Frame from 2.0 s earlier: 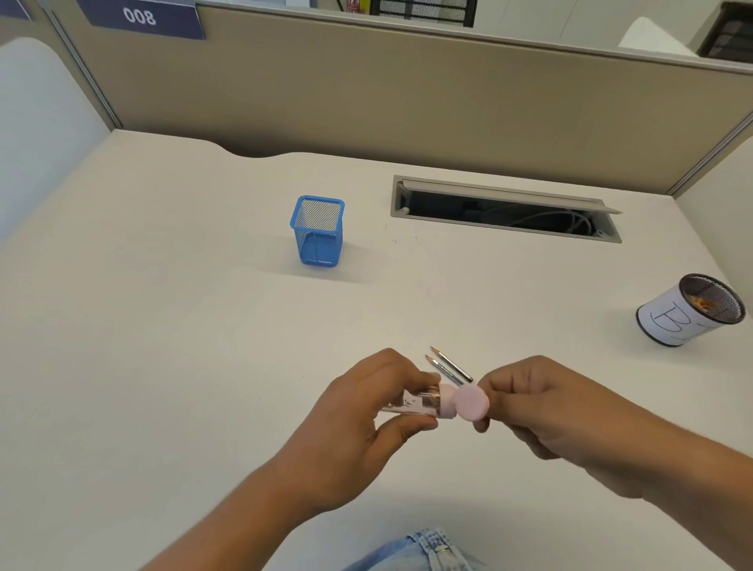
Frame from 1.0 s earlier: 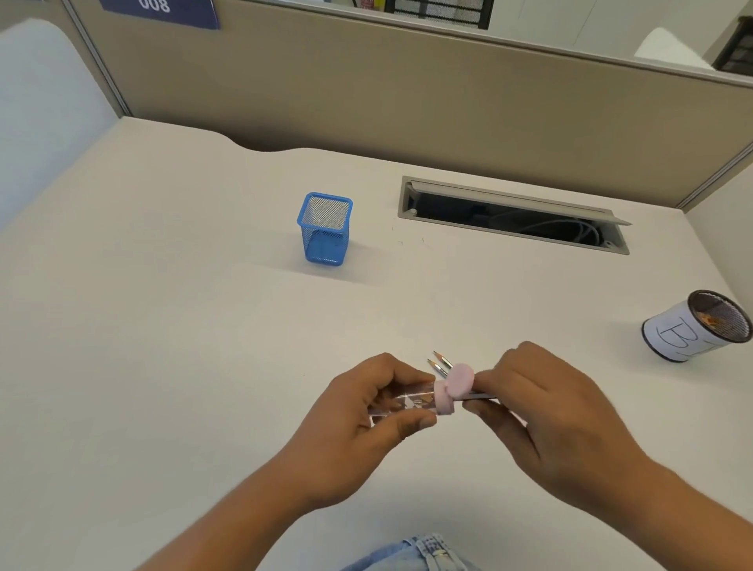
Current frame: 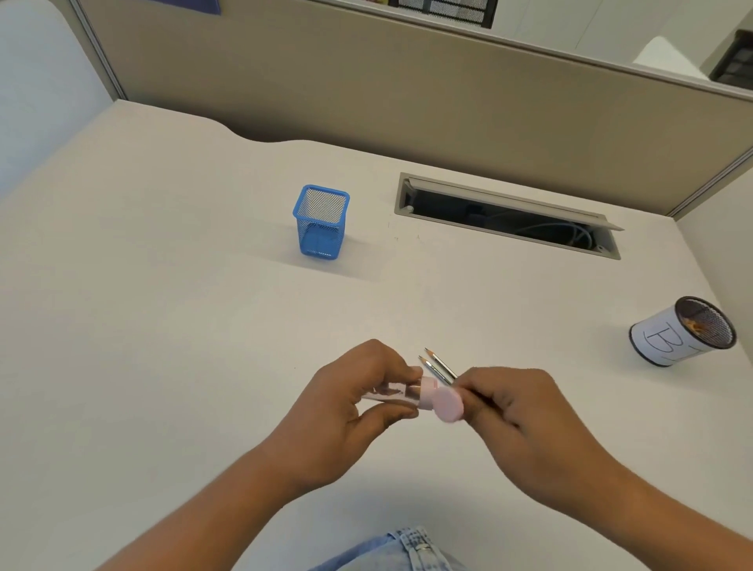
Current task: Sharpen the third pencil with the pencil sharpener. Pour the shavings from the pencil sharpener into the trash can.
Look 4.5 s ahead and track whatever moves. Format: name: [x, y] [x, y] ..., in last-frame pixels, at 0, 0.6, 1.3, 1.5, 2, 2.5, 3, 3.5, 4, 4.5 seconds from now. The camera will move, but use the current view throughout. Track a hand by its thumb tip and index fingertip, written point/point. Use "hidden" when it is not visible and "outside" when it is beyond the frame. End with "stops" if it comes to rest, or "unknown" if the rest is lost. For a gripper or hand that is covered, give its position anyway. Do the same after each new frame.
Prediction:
clear sharpener container: [395, 393] [355, 370] [362, 398] [366, 400] [360, 397] [388, 393] [397, 410] [392, 404] [421, 401] hidden
pink sharpener cap: [439, 398] [388, 359] [371, 387] [375, 390] [369, 387] [408, 381] [415, 397] [409, 394] [455, 386] [524, 419]
short striped pencil: hidden [447, 366] [420, 380] [421, 378] stops
left hand: [417, 401]/[416, 381] [382, 375]/[381, 357] [372, 399]/[372, 389] [376, 403]/[378, 385] [369, 403]/[373, 382] [399, 392]/[412, 381] [406, 407]/[430, 406] [407, 393]/[428, 402] [443, 408]/[463, 385] [525, 420]/[506, 419]
right hand: [442, 384]/[457, 420] [465, 371]/[468, 409] [429, 386]/[425, 386] [433, 383]/[429, 387] [431, 375]/[433, 371] [440, 366]/[430, 329] [415, 398]/[419, 365] [415, 408]/[413, 414] [457, 405]/[458, 366] [505, 399]/[521, 417]

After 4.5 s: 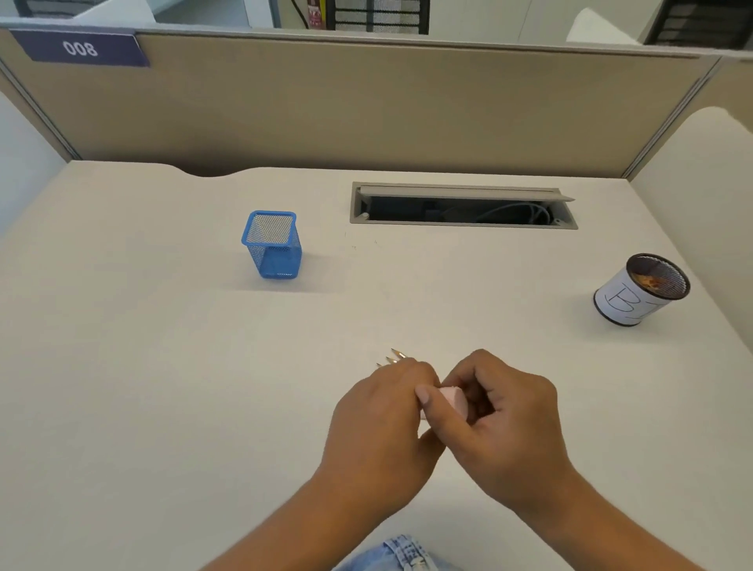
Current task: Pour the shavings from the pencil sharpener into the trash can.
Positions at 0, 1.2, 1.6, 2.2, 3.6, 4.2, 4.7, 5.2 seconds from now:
clear sharpener container: hidden hidden hidden hidden [459, 358] [535, 296] [640, 253] [666, 262]
pink sharpener cap: [451, 403] hidden hidden hidden [511, 353] [541, 362] [548, 361] [549, 362]
left hand: [457, 403]/[437, 405] [417, 438]/[392, 458] [366, 452]/[351, 470] [359, 449]/[348, 471] [466, 374]/[474, 366] [537, 307]/[530, 284] [646, 261]/[645, 241] [678, 262]/[677, 249]
right hand: [422, 387]/[447, 401] [377, 413]/[416, 431] [349, 408]/[381, 439] [347, 410]/[384, 440] [508, 354]/[498, 340] [532, 366]/[534, 354] [539, 361]/[536, 351] [542, 360]/[538, 350]

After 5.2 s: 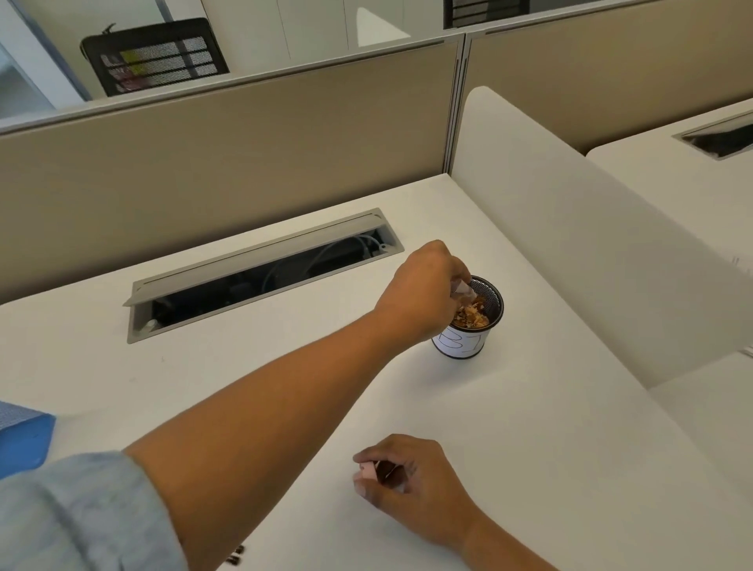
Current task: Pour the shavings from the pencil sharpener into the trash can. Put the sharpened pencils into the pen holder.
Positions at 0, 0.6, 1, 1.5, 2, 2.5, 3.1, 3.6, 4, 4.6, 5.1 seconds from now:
clear sharpener container: [461, 292] [325, 378] outside outside outside outside outside outside outside outside outside
pink sharpener cap: [368, 473] [350, 483] outside outside outside outside outside outside outside outside outside
left hand: [470, 290]/[469, 272] [340, 392]/[331, 350] outside outside outside outside outside outside outside outside outside
right hand: [357, 477]/[355, 459] [342, 495]/[342, 469] outside outside outside outside outside outside outside outside outside

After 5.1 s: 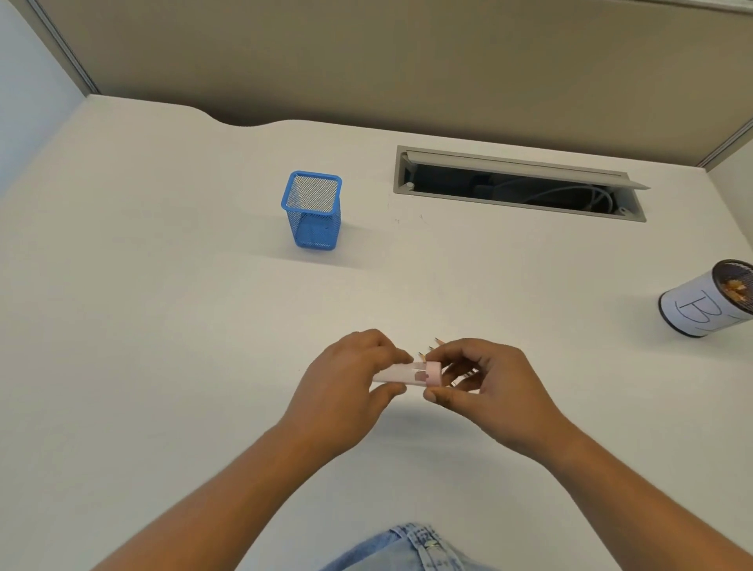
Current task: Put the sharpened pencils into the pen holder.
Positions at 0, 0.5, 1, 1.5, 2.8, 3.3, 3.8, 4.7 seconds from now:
short striped pencil: [421, 357] [421, 357] [421, 357] [444, 360] [455, 362] stops
short striped pencil: [440, 360] [440, 360] [455, 364] [456, 361] [443, 323] [367, 287] [307, 188] [316, 222]
short striped pencil: [449, 355] [449, 355] [460, 356] [462, 361] [451, 319] [382, 271] [393, 252] [378, 229]
left hand: [405, 375]/[415, 357] [396, 378]/[402, 359] [400, 380]/[405, 354] [399, 379]/[396, 345] [421, 322]/[420, 322] [367, 276]/[367, 275] [295, 162]/[295, 165] [267, 199]/[261, 199]
right hand: [424, 395]/[426, 361] [456, 370]/[466, 347] [450, 376]/[462, 351] [460, 368]/[464, 356] [445, 346]/[450, 348] [374, 310]/[373, 298] [401, 271]/[388, 253] [384, 240]/[375, 238]

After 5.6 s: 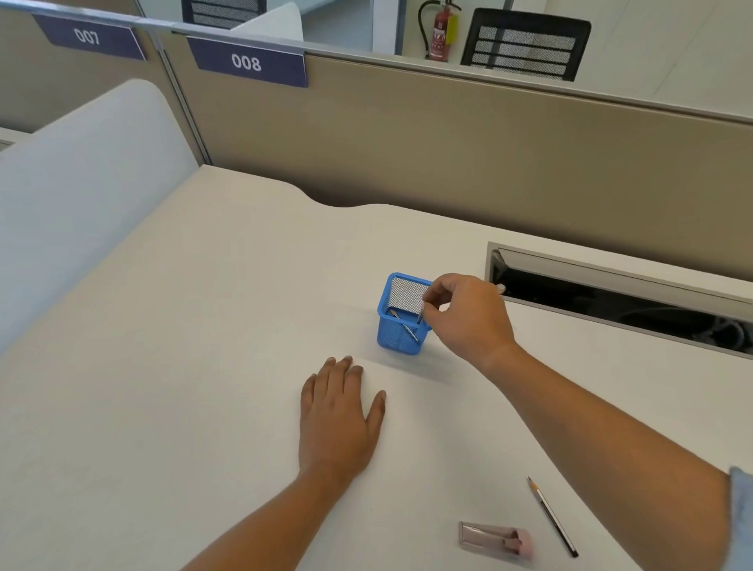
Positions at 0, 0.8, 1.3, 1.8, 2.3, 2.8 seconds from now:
short striped pencil: [553, 517] [553, 517] [564, 532] [497, 420] [433, 306] [419, 325]
left hand: [375, 394]/[356, 375] [376, 395]/[356, 375] [377, 396]/[355, 375] [463, 411]/[451, 386] [432, 329]/[412, 302] [407, 336]/[391, 307]
right hand: [426, 305]/[424, 301] [476, 340]/[471, 338] [531, 484]/[545, 487] [516, 397]/[515, 390] [449, 294]/[447, 289] [423, 303]/[423, 299]

